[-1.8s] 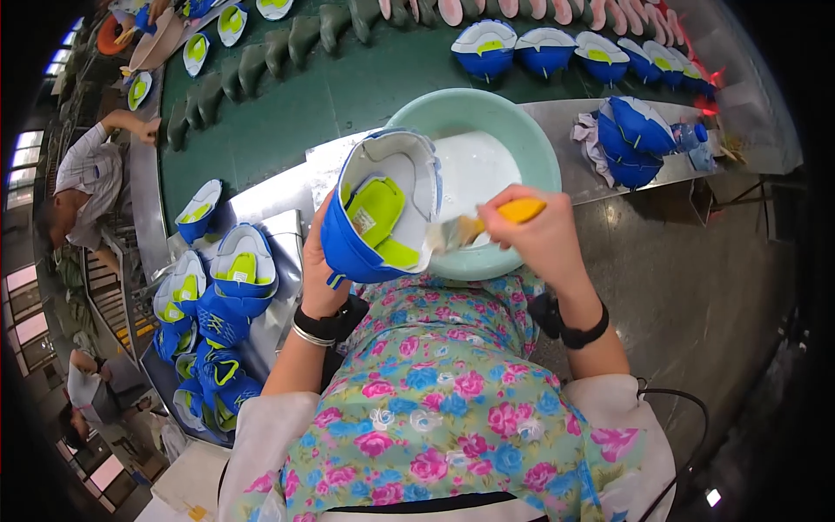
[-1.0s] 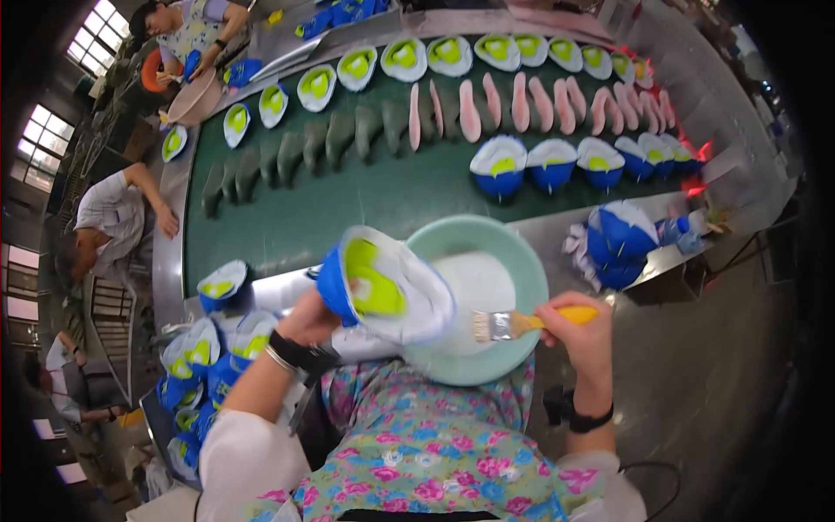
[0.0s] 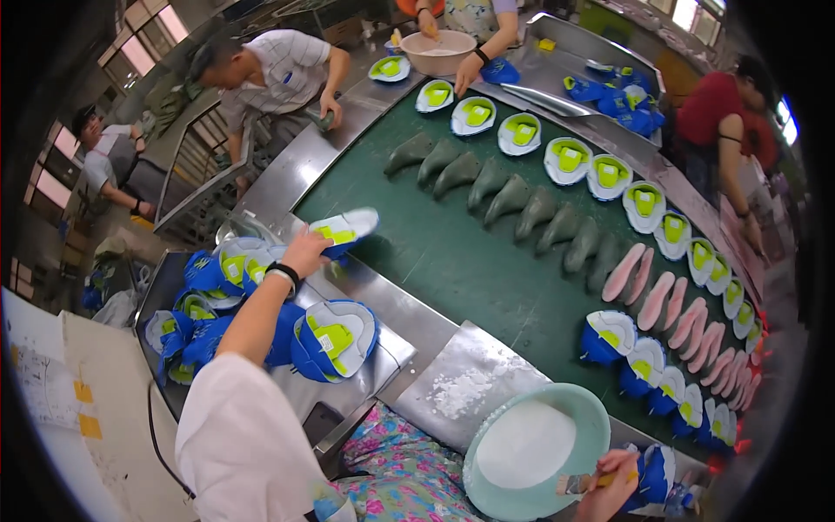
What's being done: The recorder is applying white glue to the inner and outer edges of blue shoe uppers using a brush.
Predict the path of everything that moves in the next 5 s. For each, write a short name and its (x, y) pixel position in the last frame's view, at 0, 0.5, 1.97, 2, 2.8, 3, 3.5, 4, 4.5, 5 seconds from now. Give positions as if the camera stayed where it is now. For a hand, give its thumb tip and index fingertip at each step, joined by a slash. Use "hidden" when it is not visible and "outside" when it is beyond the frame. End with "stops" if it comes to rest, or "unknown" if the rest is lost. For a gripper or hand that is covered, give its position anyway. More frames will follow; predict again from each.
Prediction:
yellow-handled glue brush: (595, 482) (554, 494) (549, 457) (550, 459) (519, 487) (535, 448) (575, 492) (592, 476) (520, 469) (353, 392)
blue shoe upper with lime lining: (339, 234) (520, 448) (476, 447) (476, 446) (457, 442) (471, 453) (544, 307) (595, 344) stops
blue shoe upper with lime lining: (334, 339) (334, 339) (334, 339) (334, 339) (334, 339) (334, 339) (334, 339) (334, 339) (340, 355) (349, 348)
left hand: (324, 265)/(332, 246) (435, 440)/(474, 411) (447, 442)/(466, 415) (447, 439)/(465, 410) (448, 422)/(467, 416) (463, 435)/(471, 439) (521, 312)/(529, 289) (427, 311)/(433, 291) (323, 322)/(312, 312) (310, 336)/(312, 331)
right hand: (635, 451)/(608, 461) (504, 501)/(522, 464) (550, 463)/(556, 454) (548, 464)/(553, 458) (520, 490)/(525, 483) (531, 455)/(534, 449) (592, 488)/(586, 492) (628, 468)/(610, 480) (518, 440)/(505, 446) (352, 398)/(361, 380)

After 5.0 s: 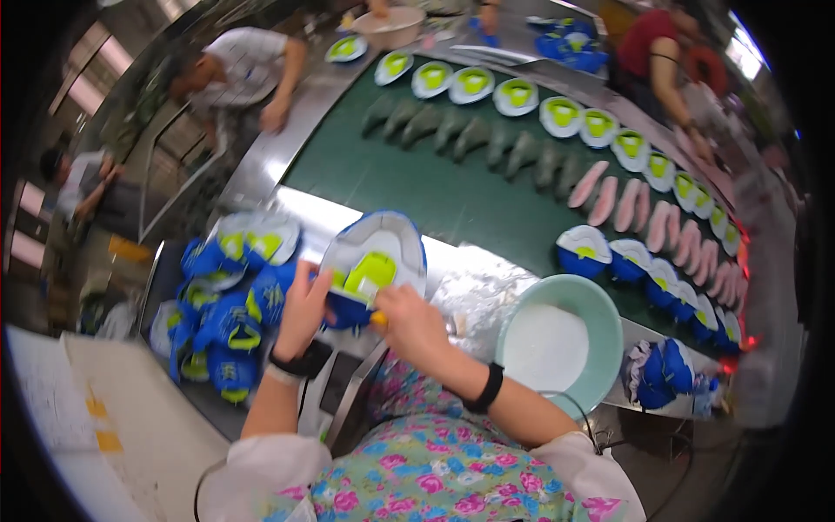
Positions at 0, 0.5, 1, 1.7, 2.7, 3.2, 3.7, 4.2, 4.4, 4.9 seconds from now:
yellow-handled glue brush: (380, 318) (485, 404) (568, 348) (567, 340) (563, 355) (601, 368) (602, 359) (583, 341) (514, 324) (508, 376)
blue shoe upper with lime lining: (369, 270) (466, 355) (440, 427) hidden (497, 352) (524, 328) (569, 235) stops
blue shoe upper with lime lining: hidden (335, 291) (335, 291) (335, 291) (335, 291) (335, 291) (335, 291) (343, 301) (364, 286) (480, 315)
left hand: (325, 275)/(325, 273) (433, 390)/(438, 316) (421, 444)/(439, 419) unknown
right hand: (379, 326)/(385, 304) (461, 421)/(456, 393) (568, 341)/(565, 350) (568, 354)/(572, 339) (573, 360)/(576, 349) (613, 358)/(610, 364) (619, 351)/(615, 356) (588, 309)/(576, 331) (495, 322)/(495, 312) (480, 384)/(480, 352)

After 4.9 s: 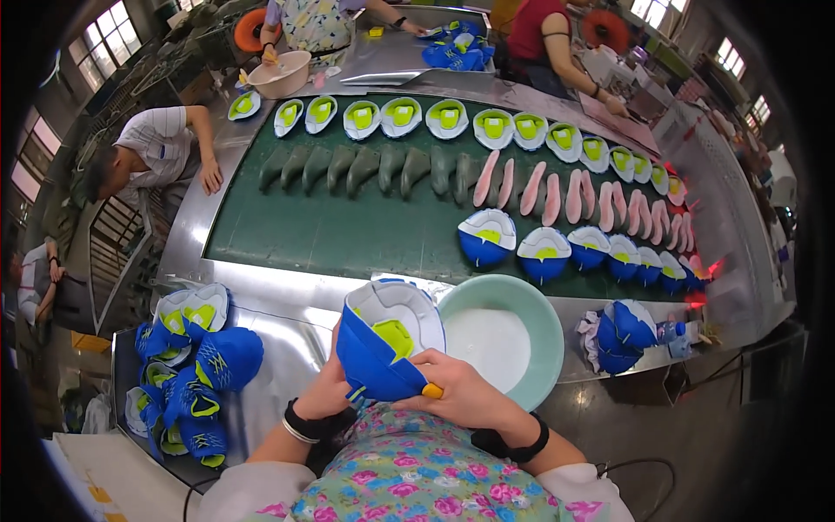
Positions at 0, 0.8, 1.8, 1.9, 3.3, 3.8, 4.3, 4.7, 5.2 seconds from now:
yellow-handled glue brush: (432, 389) (513, 353) (488, 362) (495, 346) (561, 334) (508, 343) (389, 392) (420, 413) (509, 350)
blue shoe upper with lime lining: (389, 339) (407, 401) (416, 339) (410, 337) (485, 246) stops
blue shoe upper with lime lining: (228, 358) (228, 358) (228, 358) (228, 358) (228, 358) (227, 364) (339, 338) (380, 363) (389, 432)
left hand: (375, 379)/(349, 316) (372, 411)/(375, 373) (388, 351)/(378, 319) (376, 344)/(375, 322) (423, 271)/(426, 259) (214, 360)/(202, 358) (322, 348)/(351, 339) (374, 400)/(342, 340) (363, 455)/(380, 431)
right hand: (406, 402)/(398, 373) (513, 351)/(516, 349) (486, 360)/(491, 362) (492, 348)/(498, 349) (579, 316)/(572, 329) (506, 303)/(502, 328) (385, 393)/(358, 373) (410, 421)/(392, 398) (504, 348)/(508, 349)

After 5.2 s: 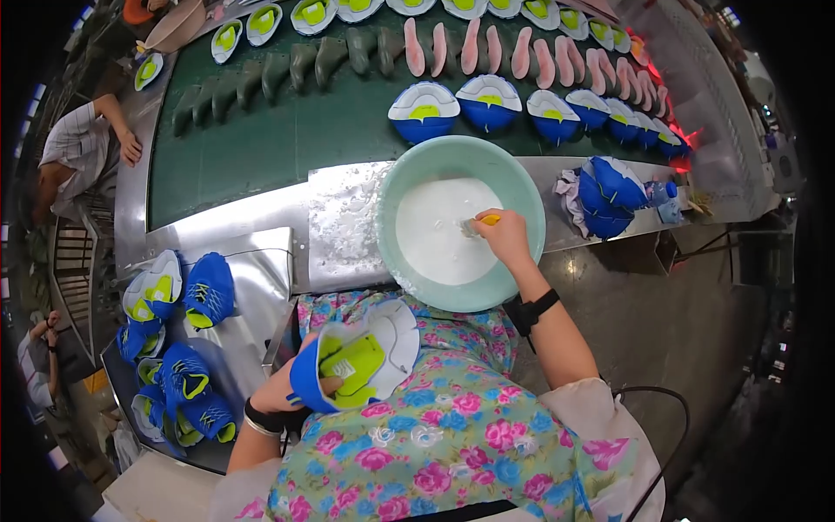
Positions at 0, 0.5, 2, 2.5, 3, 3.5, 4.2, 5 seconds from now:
yellow-handled glue brush: (481, 223) (442, 220) (504, 229) (504, 207) (449, 207) (390, 266) (499, 232) (469, 215)
blue shoe upper with lime lining: (356, 358) (375, 267) (352, 221) (410, 114) stops
blue shoe upper with lime lining: (209, 290) (209, 290) (209, 290) (209, 290) (204, 297) (314, 214) (379, 377) (406, 268)
left hand: (340, 390)/(353, 354) (348, 285)/(354, 255) (324, 210)/(338, 204) (354, 166)/(349, 155) (218, 303)/(194, 301) (279, 276)/(299, 228) (352, 408)/(372, 359) (372, 281)/(371, 246)
right hand: (474, 221)/(480, 222) (458, 222)/(456, 204) (506, 214)/(512, 223) (512, 194)/(515, 200) (426, 175)/(425, 197) (347, 288)/(329, 255) (494, 226)/(499, 228) (476, 226)/(475, 215)

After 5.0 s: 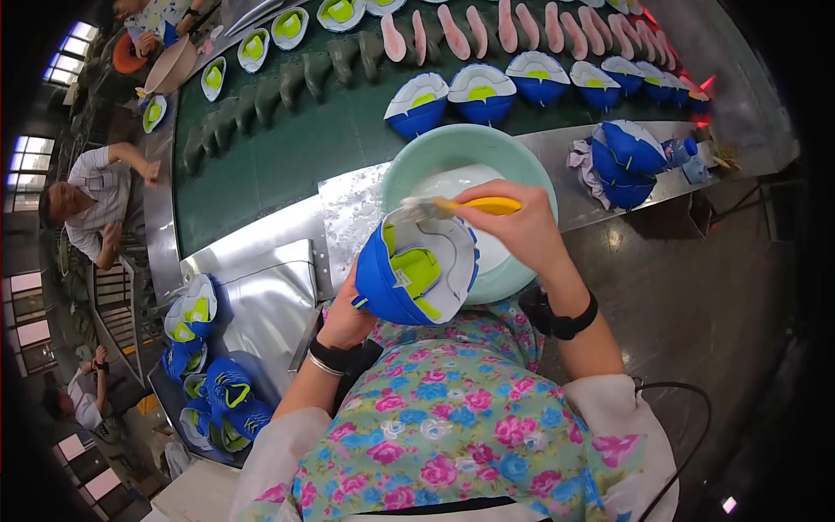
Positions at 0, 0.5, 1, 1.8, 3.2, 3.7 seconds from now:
yellow-handled glue brush: (459, 206) (473, 261) (372, 246) (491, 178) (352, 306) (498, 206)
blue shoe upper with lime lining: (415, 265) (382, 231) (408, 283) (387, 113) stops
blue shoe upper with lime lining: hidden hidden hidden hidden (302, 291) (355, 390)
left hand: (380, 282)/(379, 247) (363, 265)/(341, 227) (376, 249)/(396, 249) (377, 162)/(372, 148) (317, 317)/(277, 253) (332, 414)/(365, 377)
right hand: (468, 217)/(466, 206) (470, 248)/(480, 255) (389, 253)/(385, 236) (505, 153)/(507, 162) (335, 340)/(323, 314) (491, 182)/(497, 198)

